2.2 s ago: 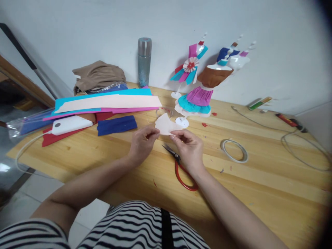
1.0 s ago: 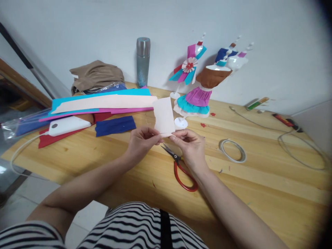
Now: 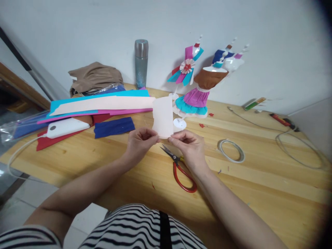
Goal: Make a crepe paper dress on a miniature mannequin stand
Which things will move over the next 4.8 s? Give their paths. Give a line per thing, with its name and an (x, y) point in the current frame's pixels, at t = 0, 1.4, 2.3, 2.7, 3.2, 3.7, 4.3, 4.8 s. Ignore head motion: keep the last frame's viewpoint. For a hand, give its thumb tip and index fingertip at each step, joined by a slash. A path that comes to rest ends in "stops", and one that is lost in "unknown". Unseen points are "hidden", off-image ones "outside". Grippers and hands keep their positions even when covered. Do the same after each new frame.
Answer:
right hand: (168, 138)/(172, 140) (168, 139)/(169, 142) (167, 138)/(170, 139) (170, 138)/(170, 140) (170, 137)/(166, 134) (169, 138)/(166, 136) (167, 138)/(169, 137) (169, 137)/(167, 135)

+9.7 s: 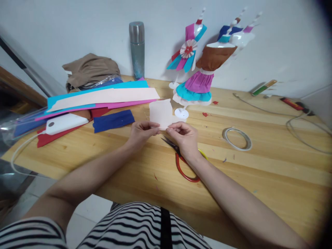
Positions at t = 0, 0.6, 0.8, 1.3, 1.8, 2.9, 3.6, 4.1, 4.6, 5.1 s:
small pale pink crepe paper piece: (161, 114) (159, 118) (159, 117) (158, 121) (159, 122) (159, 118) (165, 124) (162, 124) (160, 120) (161, 118)
left hand: (161, 129)/(159, 126) (159, 128)/(159, 125) (159, 128)/(159, 127) (157, 127)/(161, 126) (157, 127)/(158, 129) (161, 128)/(156, 129) (159, 134)/(160, 137) (161, 127)/(156, 128) (161, 127)/(157, 122) (164, 128)/(164, 132)
right hand: (166, 129)/(169, 130) (166, 128)/(168, 129) (167, 129)/(166, 125) (167, 129)/(164, 127) (166, 129)/(166, 127) (165, 129)/(168, 129) (169, 126)/(171, 126) (169, 127)/(171, 120) (166, 130)/(168, 129) (168, 131)/(163, 129)

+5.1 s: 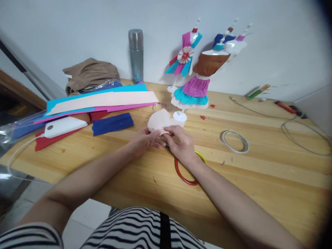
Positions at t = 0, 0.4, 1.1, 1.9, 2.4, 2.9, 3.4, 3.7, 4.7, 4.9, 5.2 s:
small pale pink crepe paper piece: (159, 122) (155, 122) (164, 123) (168, 118) (170, 133) (162, 154) (165, 143) (164, 143) (163, 135) (166, 133) (168, 136)
left hand: (162, 132)/(163, 135) (160, 131)/(157, 133) (155, 127)/(156, 126) (151, 122)/(147, 110) (160, 132)/(158, 133) (154, 121)/(170, 134) (161, 128)/(164, 136) (161, 129)/(163, 134) (159, 125)/(158, 135) (166, 136)/(160, 141) (171, 144)/(162, 142)
right hand: (166, 134)/(162, 132) (170, 129)/(173, 121) (175, 122)/(178, 125) (176, 124)/(185, 130) (168, 137)/(171, 137) (165, 138)/(172, 143) (168, 134)/(173, 137) (167, 134)/(173, 138) (163, 133)/(167, 118) (166, 130)/(169, 120) (166, 129)/(171, 131)

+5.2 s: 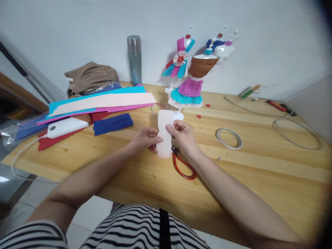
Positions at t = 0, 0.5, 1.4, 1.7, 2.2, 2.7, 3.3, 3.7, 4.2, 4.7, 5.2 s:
small pale pink crepe paper piece: (165, 133) (161, 136) (161, 135) (165, 133) (163, 135) (162, 135) (162, 141) (166, 136) (162, 148) (161, 157) (155, 134)
left hand: (169, 140)/(161, 140) (163, 132)/(157, 137) (163, 132)/(157, 135) (166, 139)/(160, 140) (161, 131)/(157, 134) (164, 132)/(157, 135) (163, 132)/(157, 134) (167, 142)/(161, 143) unknown
right hand: (164, 127)/(169, 129) (163, 129)/(168, 132) (163, 128)/(167, 131) (166, 127)/(171, 129) (163, 129)/(168, 129) (164, 129)/(169, 129) (163, 128)/(169, 116) (171, 122)/(176, 124) (164, 144)/(167, 142) (162, 156)/(163, 150) (172, 122)/(166, 119)

